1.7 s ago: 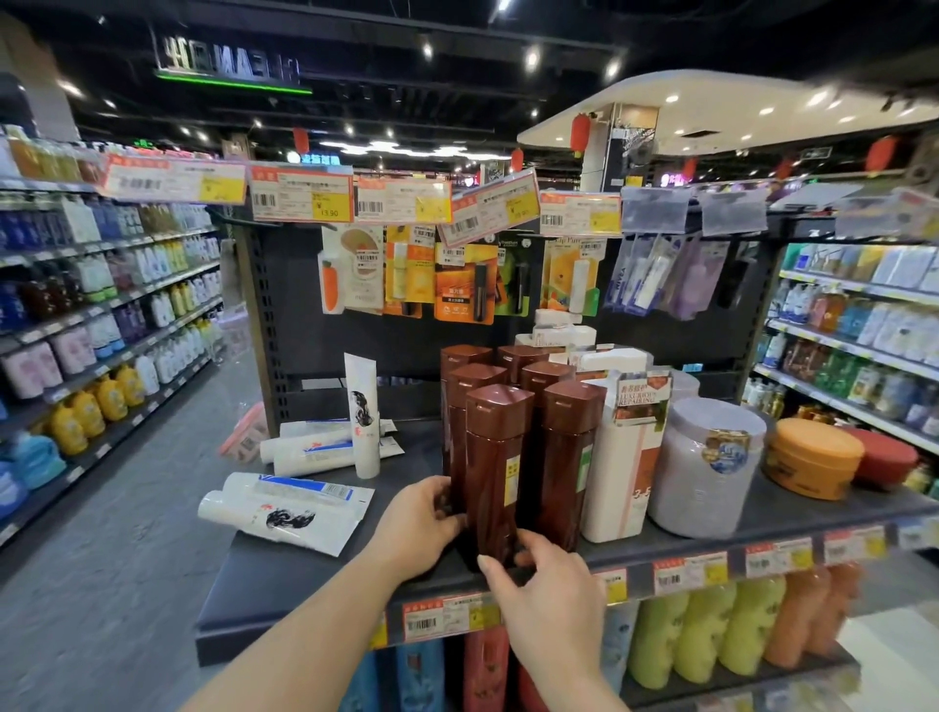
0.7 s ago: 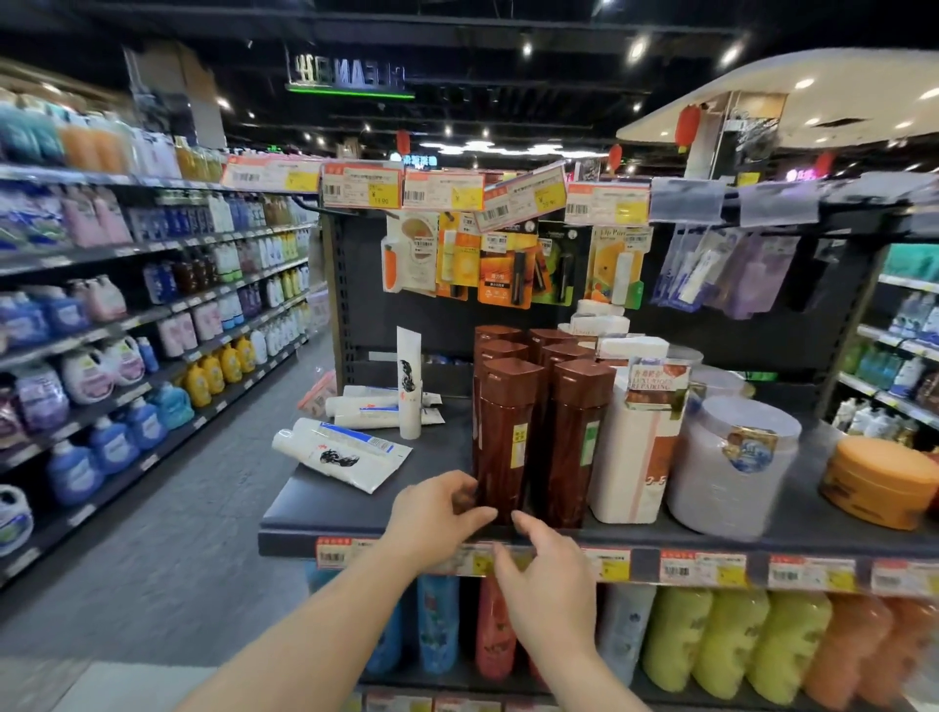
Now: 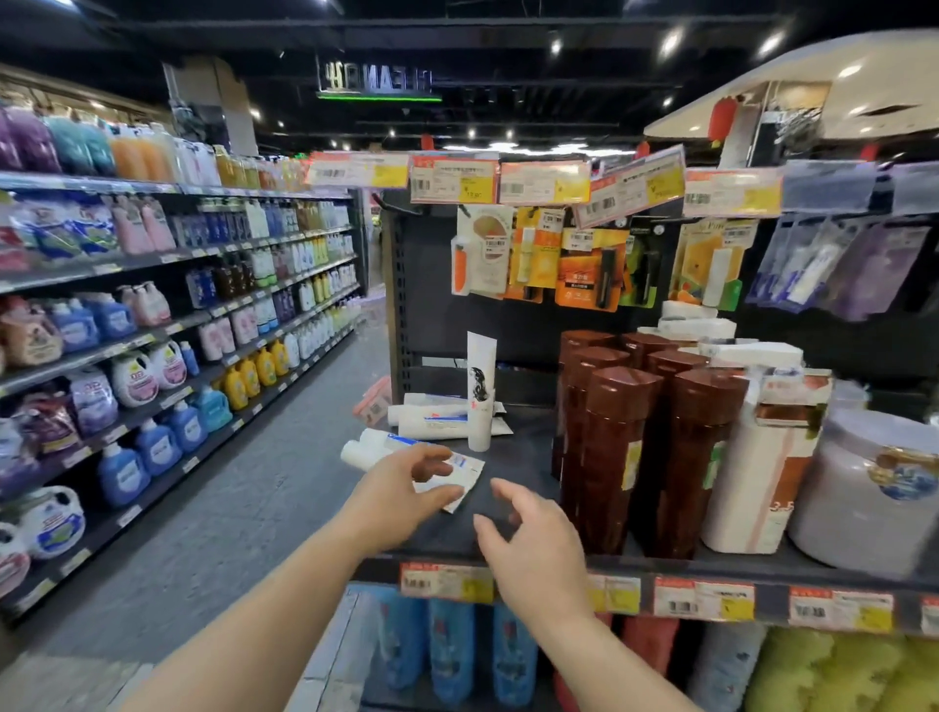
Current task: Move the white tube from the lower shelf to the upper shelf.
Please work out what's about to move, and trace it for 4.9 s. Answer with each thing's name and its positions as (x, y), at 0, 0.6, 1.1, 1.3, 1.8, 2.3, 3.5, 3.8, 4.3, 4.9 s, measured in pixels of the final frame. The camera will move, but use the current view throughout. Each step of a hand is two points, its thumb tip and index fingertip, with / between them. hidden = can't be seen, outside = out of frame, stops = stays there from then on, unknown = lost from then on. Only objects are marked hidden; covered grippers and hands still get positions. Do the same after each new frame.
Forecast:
white tube with black portrait: (480, 391) (480, 391) (480, 391) (480, 391) (480, 391) (458, 399) (465, 423) (470, 422) (495, 430) (518, 445)
white tube with black portrait: (396, 467) (406, 477) (431, 483) (429, 481) (425, 481) (417, 484) (443, 517) stops
white tube with black portrait: (418, 449) (417, 450) (441, 450) (442, 450) (444, 450) (432, 455) (446, 484) (452, 491) stops
left hand: (460, 491)/(454, 453) (397, 441)/(402, 415) (426, 441)/(424, 409) (420, 418)/(412, 395) (502, 406)/(485, 368) (476, 414)/(462, 385) (458, 444)/(469, 425) (462, 443)/(477, 424) (477, 445)/(496, 423) (514, 402)/(537, 383)
right hand: (478, 513)/(490, 472) (427, 501)/(473, 450) (414, 493)/(466, 451) (418, 495)/(465, 452) (419, 500)/(453, 450) (421, 500)/(455, 450) (424, 471)/(476, 461) (426, 450)/(463, 448) (464, 456)/(476, 450) (485, 474)/(489, 459)

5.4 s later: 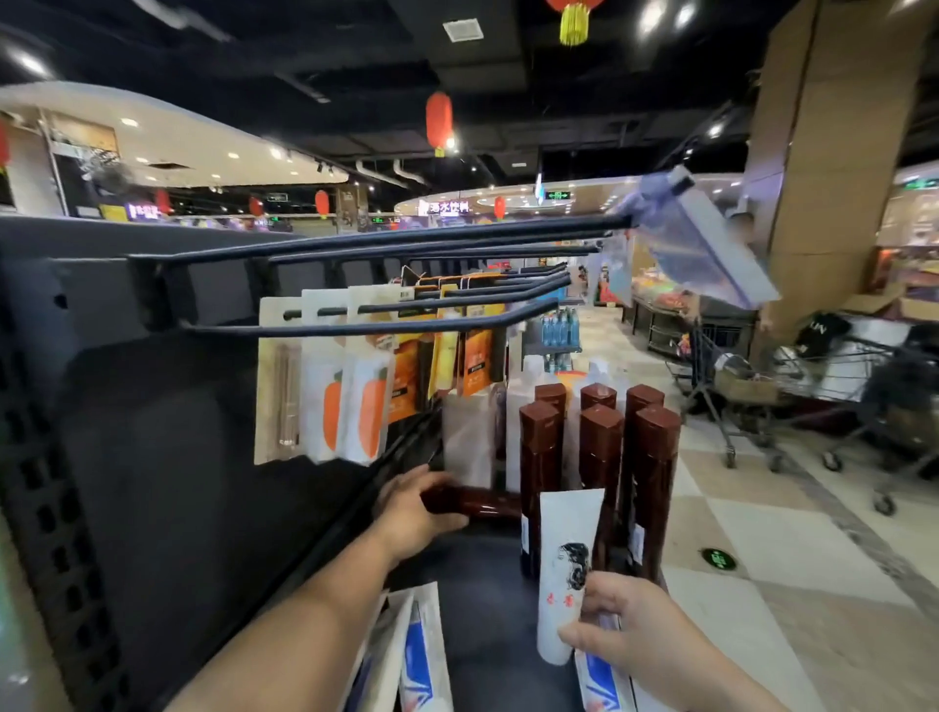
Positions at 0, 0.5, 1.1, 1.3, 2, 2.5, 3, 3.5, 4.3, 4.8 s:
brown bottle: (475, 504) (478, 503) (473, 509) (473, 510) (459, 480) (471, 483) (476, 482) (480, 469) (498, 451) (499, 451)
left hand: (464, 517)/(452, 471) (445, 517)/(442, 472) (448, 524)/(436, 478) (443, 537)/(434, 484) (452, 482)/(397, 423) (464, 454)/(438, 417) (491, 461)/(461, 430) (489, 529)/(483, 507) (500, 512)/(490, 494) (504, 515)/(492, 490)
right hand: (561, 640)/(553, 614) (556, 637)/(545, 602) (558, 631)/(550, 604) (558, 634)/(548, 603) (555, 635)/(548, 607) (554, 633)/(547, 603) (557, 633)/(549, 605) (551, 634)/(544, 597) stops

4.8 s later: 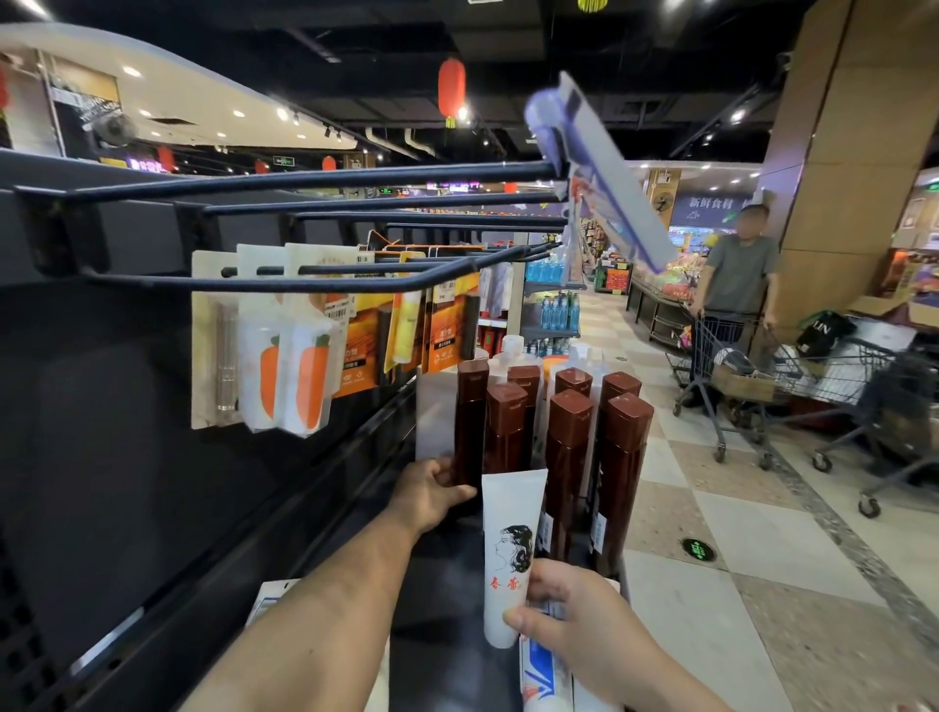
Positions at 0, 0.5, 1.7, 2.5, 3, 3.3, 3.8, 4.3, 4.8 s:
white tube with black portrait: (512, 556) (512, 564) (452, 600) stops
white tube with black portrait: hidden hidden (273, 631) (275, 688) (324, 636) (295, 626) (275, 619) (265, 608) (269, 585)
white tube with black portrait: (328, 646) (328, 646) (328, 646) (350, 636) (369, 654) (361, 589) (359, 627) (322, 672) (350, 593)
white tube with black portrait: (367, 647) (367, 647) (375, 653) (388, 623) (388, 623) (388, 623) (388, 623) (388, 623) (388, 641)
left hand: (470, 496)/(460, 470) (433, 498)/(418, 465) (286, 657)/(287, 679) outside/(242, 630) outside/(272, 623) outside/(297, 646) (294, 678)/(296, 631) outside/(271, 642) (290, 683)/(271, 633)
right hand: (499, 615)/(489, 581) (497, 627)/(489, 602) outside/(341, 682) outside/(320, 654) outside/(357, 643) (306, 711)/(322, 625) (304, 698)/(373, 624) outside/(341, 697) (306, 693)/(362, 648)

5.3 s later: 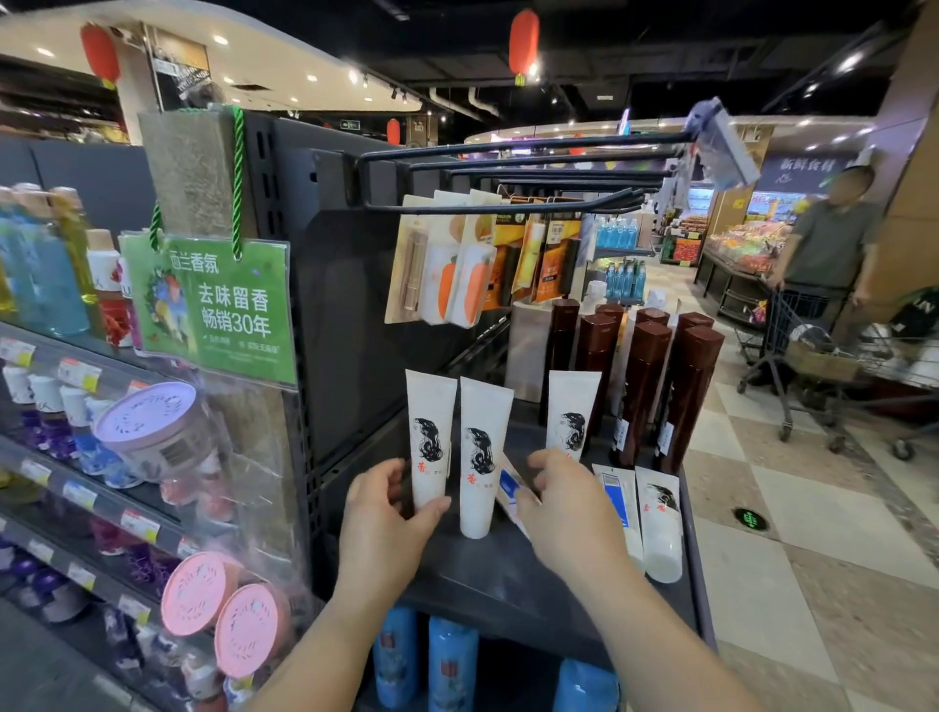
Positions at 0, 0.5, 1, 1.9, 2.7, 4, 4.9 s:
white tube with black portrait: (569, 426) (569, 426) (569, 426) (569, 426) (569, 426) (586, 441) (584, 455)
white tube with black portrait: (512, 489) (519, 504) (535, 470) (551, 479) (541, 484) (533, 471) (533, 472)
left hand: (444, 505)/(408, 463) (497, 525)/(476, 498) (495, 528)/(478, 503) (545, 559)/(530, 554) (554, 567)/(527, 557) (556, 535)/(526, 550) (551, 541)/(526, 547)
right hand: (516, 479)/(526, 455) (510, 540)/(527, 523) (507, 537)/(535, 500) (512, 533)/(528, 506) (533, 545)/(538, 499) (579, 470)/(582, 436) (556, 508)/(566, 485)

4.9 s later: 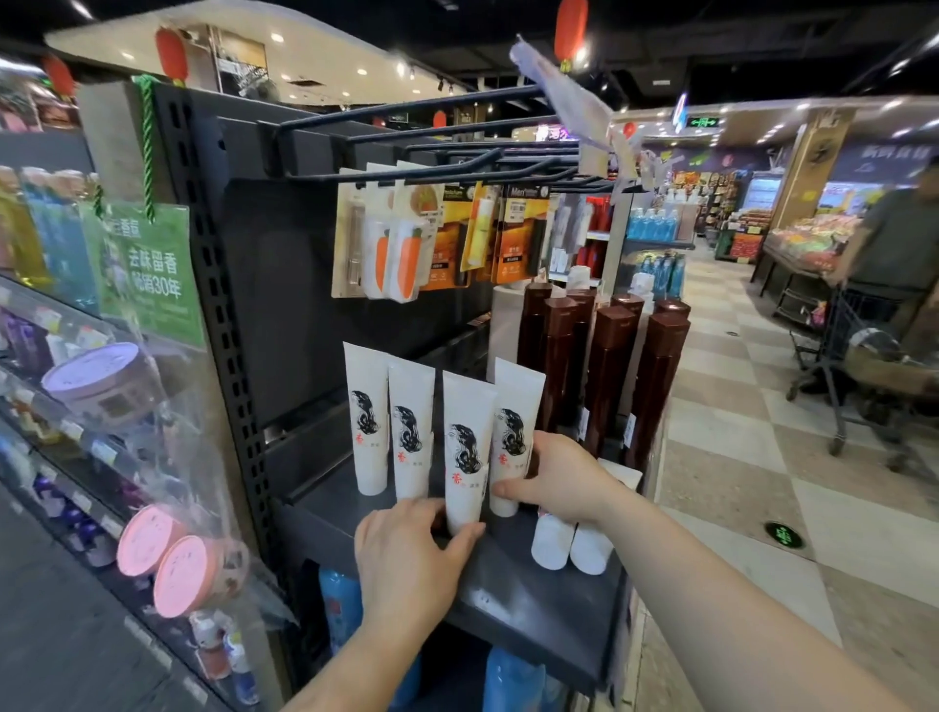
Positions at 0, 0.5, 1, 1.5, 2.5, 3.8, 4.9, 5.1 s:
white tube with black portrait: (512, 436) (536, 451) (534, 426) (517, 412) (504, 407) (516, 392) stops
white tube with black portrait: (602, 529) (602, 529) (602, 529) (602, 529) (602, 529) (602, 529) (602, 529) (612, 504)
white tube with black portrait: (556, 531) (556, 531) (556, 531) (556, 531) (556, 531) (569, 455) (554, 415) (568, 416)
white tube with black portrait: (467, 451) (466, 449) (494, 450) (485, 438) (477, 433) stops
left hand: (480, 522)/(456, 526) (485, 521)/(461, 511) (515, 499)/(485, 507) (500, 485)/(470, 482) (495, 480)/(458, 474) (578, 537)/(540, 496) (582, 476)/(542, 460) (641, 507)/(577, 494)
right hand: (492, 490)/(501, 467) (505, 510)/(505, 477) (520, 478)/(505, 432) (507, 465)/(498, 428) (502, 465)/(492, 435) (575, 474)/(549, 452) (607, 469)/(592, 449) (604, 466)/(589, 443)

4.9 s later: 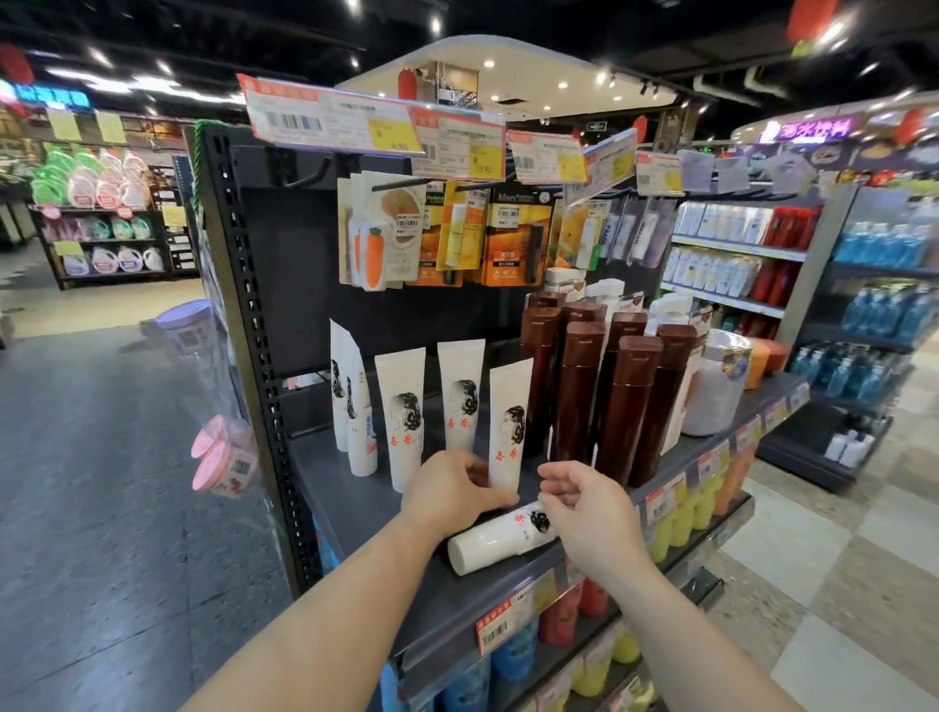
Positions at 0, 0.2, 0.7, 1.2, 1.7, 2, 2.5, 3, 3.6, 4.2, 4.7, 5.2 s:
white tube with black portrait: (506, 536) (514, 524) (428, 539) (435, 466) (439, 458) (443, 451) (442, 446) (432, 438) stops
white tube with black portrait: (339, 385) (339, 385) (339, 385) (339, 385) (339, 385) (339, 385) (339, 385) (339, 385) (339, 385) (325, 386) (345, 417) (442, 508)
white tube with black portrait: (359, 405) (359, 405) (359, 405) (359, 405) (359, 405) (359, 405) (359, 405) (359, 405) (359, 405) (339, 409) (352, 480) (527, 474)
left hand: (517, 492)/(494, 467) (535, 535)/(502, 507) (406, 575)/(417, 556) (439, 519)/(441, 478) (456, 538)/(446, 488) (475, 518)/(452, 490) (463, 506)/(443, 483) (407, 501)/(382, 473) (322, 452)/(313, 411) (341, 435)/(341, 412) (360, 521)/(352, 484) (475, 575)/(447, 527)
right hand: (546, 494)/(536, 468) (542, 489)/(534, 462) (522, 478)/(537, 436) (485, 485)/(505, 451) (485, 485)/(503, 454) (485, 490)/(502, 457) (476, 489)/(492, 455) (491, 490)/(514, 474) (322, 468)/(381, 432) (324, 445)/(341, 445) (357, 529)/(375, 494) (512, 536)/(514, 491)

